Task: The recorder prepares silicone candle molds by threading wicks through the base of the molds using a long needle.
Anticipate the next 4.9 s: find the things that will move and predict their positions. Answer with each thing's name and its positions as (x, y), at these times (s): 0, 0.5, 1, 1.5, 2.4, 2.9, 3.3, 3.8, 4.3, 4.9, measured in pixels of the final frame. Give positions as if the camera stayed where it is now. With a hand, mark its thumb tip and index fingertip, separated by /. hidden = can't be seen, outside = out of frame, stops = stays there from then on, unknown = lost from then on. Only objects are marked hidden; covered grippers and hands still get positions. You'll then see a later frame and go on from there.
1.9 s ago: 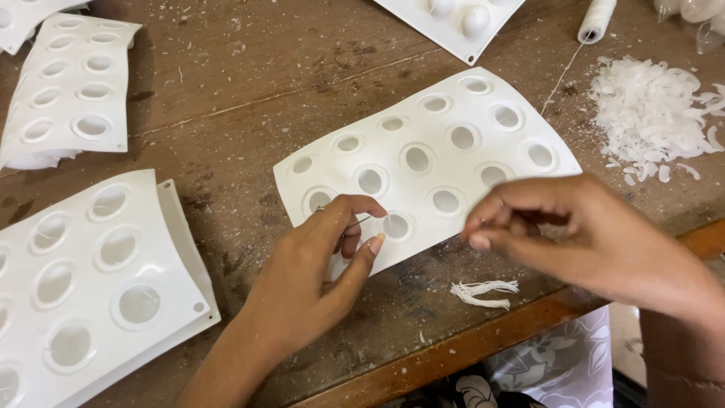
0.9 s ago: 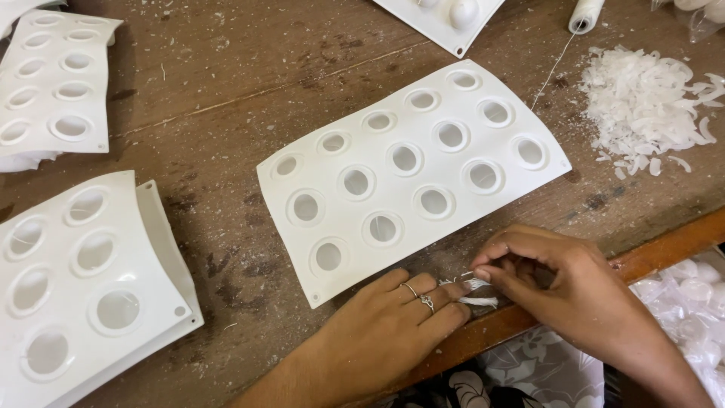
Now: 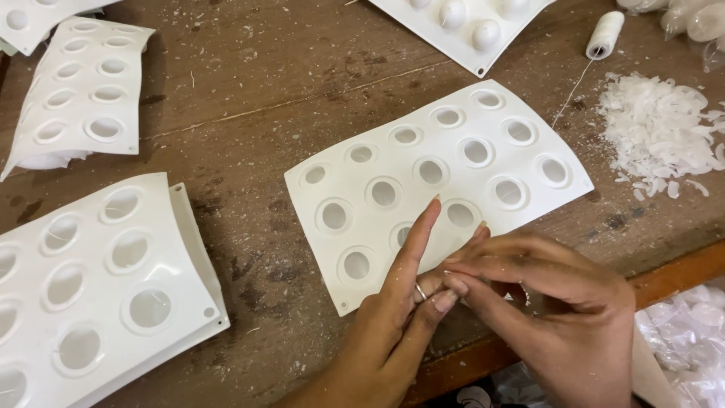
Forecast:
long metal needle: hidden (410, 286) (458, 265) (445, 267) (455, 284) (459, 299) (458, 306) (439, 286) (435, 281) (440, 259)
single white wick strand: (451, 275) (467, 280) (460, 260) (464, 275) (483, 313) (472, 290) (479, 244) (457, 260) (460, 263) (500, 289)
left hand: (448, 290)/(434, 208) (426, 276)/(455, 215) (418, 290)/(439, 271) (448, 306)/(464, 289) (444, 316)/(459, 289) (447, 322)/(462, 299) (444, 328)/(456, 310) (436, 305)/(437, 298) (432, 302)/(431, 294) (429, 281)/(442, 266)
right hand: (462, 285)/(459, 261) (507, 254)/(499, 240) (483, 255)/(467, 244) (480, 283)/(475, 257) (482, 281)/(480, 261) (489, 287)/(484, 264) (504, 294)/(493, 275) (503, 285)/(496, 269) (513, 292)/(509, 285) (519, 277)/(521, 269)

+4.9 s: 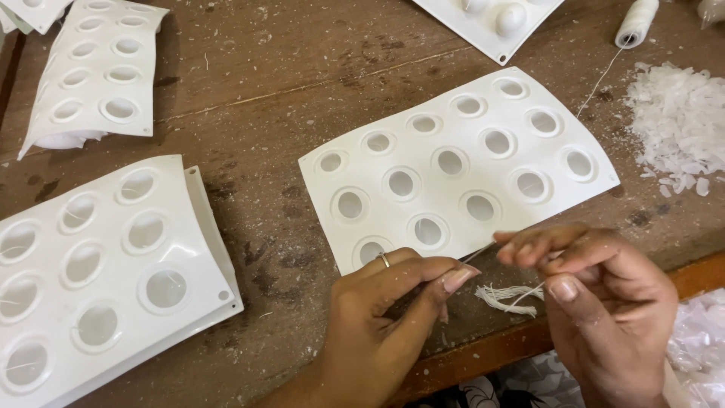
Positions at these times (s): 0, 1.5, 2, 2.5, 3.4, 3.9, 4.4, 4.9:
long metal needle: (464, 260) (427, 258) (450, 259) (450, 253) (456, 258) (468, 274) (471, 276) (476, 284)
single white wick strand: (528, 294) (495, 303) (477, 284) (497, 264) (518, 264) (482, 260) (481, 266) (490, 280)
left hand: (453, 283)/(466, 266) (460, 300)/(470, 295) (458, 283)/(445, 283) (449, 270)/(467, 298) (452, 280)/(486, 305) (463, 285)/(473, 316) (458, 296)/(484, 282) (455, 316)/(475, 286)
right hand: (549, 281)/(552, 273) (476, 315)/(484, 278) (486, 286)/(489, 266) (512, 264)/(515, 250) (491, 259)/(488, 239) (491, 264)/(497, 243) (495, 269)/(495, 248) (501, 270)/(503, 250)

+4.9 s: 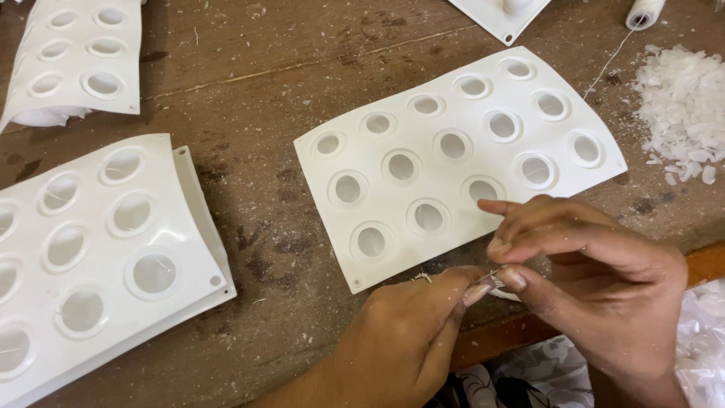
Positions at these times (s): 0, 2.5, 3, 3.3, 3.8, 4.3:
long metal needle: (479, 280) (443, 254) (456, 285) (466, 293) (471, 264) (461, 276)
single white wick strand: (495, 277) (456, 249) (456, 275) (456, 283) (501, 252) (471, 361)
left hand: (458, 313)/(478, 282) (433, 287)/(444, 269) (437, 320)/(447, 291) (438, 321)/(447, 296) (427, 292)/(402, 264) (361, 282)/(375, 245)
right hand: (507, 266)/(510, 245) (712, 352)/(700, 347) (639, 339)/(628, 338) (526, 329)/(506, 299) (541, 284)/(515, 265) (492, 338)/(479, 296)

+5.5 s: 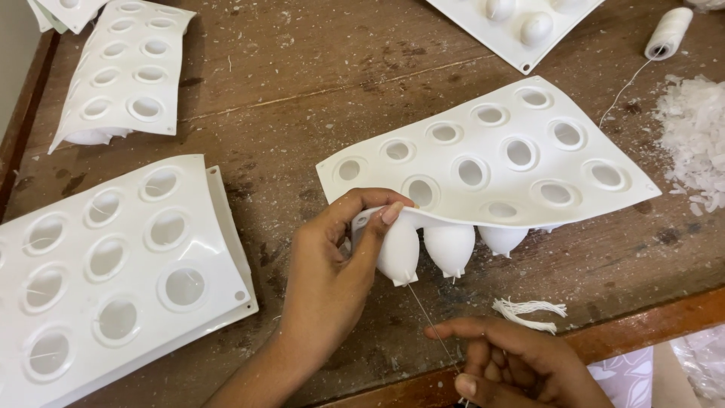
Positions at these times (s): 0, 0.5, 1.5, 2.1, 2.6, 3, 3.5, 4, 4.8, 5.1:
long metal needle: (426, 315) (424, 313) (432, 300) (437, 291) (409, 213) (412, 218) (420, 220) (402, 295) (402, 295) (411, 262)
single white wick strand: (462, 397) (469, 400) (468, 395) (439, 346) (430, 340) (421, 334) (407, 324) stops
left hand: (394, 211)/(405, 206) (393, 220)/(403, 201) (397, 228)/(409, 202) (419, 249)/(438, 219) (448, 266)/(446, 220) (431, 267)/(446, 228) (433, 272)/(452, 235) (383, 295)/(405, 236) (386, 262)/(409, 237) (378, 313)/(345, 294)
right hand: (461, 384)/(448, 332) (464, 380)/(453, 329) (465, 366)/(455, 315) (447, 321)/(445, 279) (441, 297)/(446, 273) (484, 231)/(468, 211) (432, 223)/(419, 213) (438, 243)/(421, 232) (438, 259)/(419, 225) (442, 298)/(415, 245)

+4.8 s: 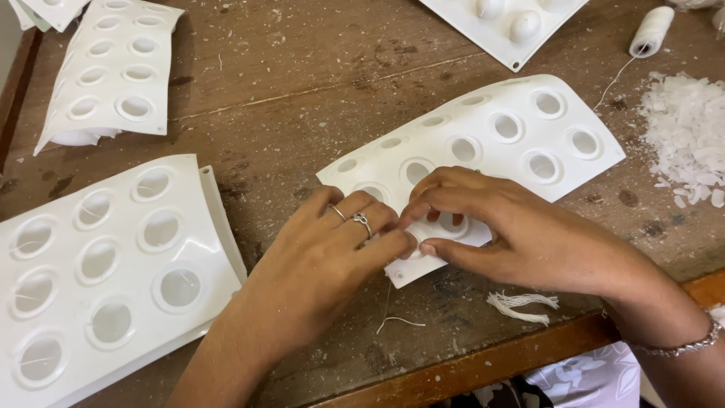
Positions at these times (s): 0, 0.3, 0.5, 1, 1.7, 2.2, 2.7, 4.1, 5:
white silicone mold with 15 cavities: (467, 162) (464, 161) (465, 163) (464, 163) (467, 170) (468, 171) (469, 175) (476, 191) (478, 189)
long metal needle: (389, 292) (400, 261) (406, 245) (391, 266) (419, 241) (424, 239) hidden (449, 234) hidden
single white wick strand: (395, 320) (395, 320) (399, 318) (388, 305) (389, 304) (388, 311) (388, 325) (431, 287) hidden
left hand: (376, 261)/(400, 235) (370, 312)/(337, 294) (395, 299)/(393, 288) (377, 280)/(385, 277) (387, 282)/(392, 274) (385, 285)/(399, 268) (397, 269)/(394, 215) (388, 294)/(405, 287) (399, 337)/(419, 319)
right hand: (429, 257)/(409, 223) (432, 295)/(406, 244) (444, 276)/(426, 247) (455, 257)/(439, 251) (440, 257)/(429, 219) (436, 253)/(422, 231) (433, 249)/(421, 245) (471, 180)/(461, 186) (447, 284)/(439, 283)

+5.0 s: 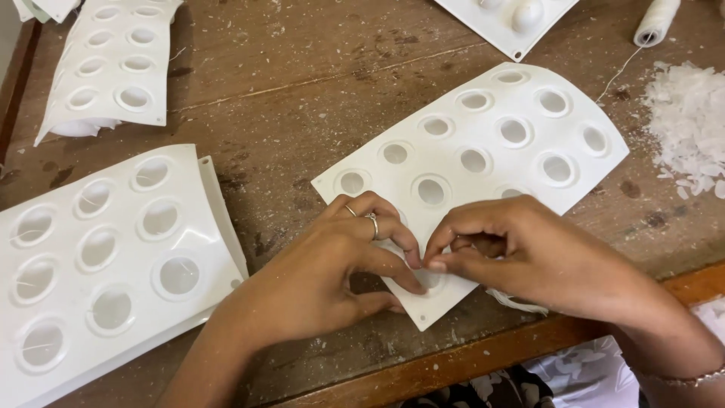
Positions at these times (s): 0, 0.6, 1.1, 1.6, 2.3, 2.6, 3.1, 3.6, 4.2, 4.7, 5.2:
white silicone mold with 15 cavities: (476, 170) (457, 148) (459, 147) (451, 153) (467, 155) (460, 152) (471, 154) (465, 153) (456, 143) (466, 144) (475, 147)
left hand: (396, 316)/(415, 298) (392, 282)/(406, 274) (398, 289)/(410, 286) (388, 268)/(400, 266) (389, 273)/(398, 268) (388, 281)/(399, 284) (391, 279)/(395, 287) (400, 279)/(404, 280) (404, 251)/(409, 233) (396, 273)/(403, 255) (376, 214)/(358, 244)
right hand: (444, 266)/(437, 265) (566, 280)/(569, 283) (489, 291)/(472, 254) (462, 256)/(464, 258) (442, 260)/(471, 251) (466, 256)/(449, 256) (469, 259)/(475, 265) (476, 256)/(462, 255) (437, 252)/(436, 247) (448, 259)/(438, 251) (558, 82)/(583, 74)

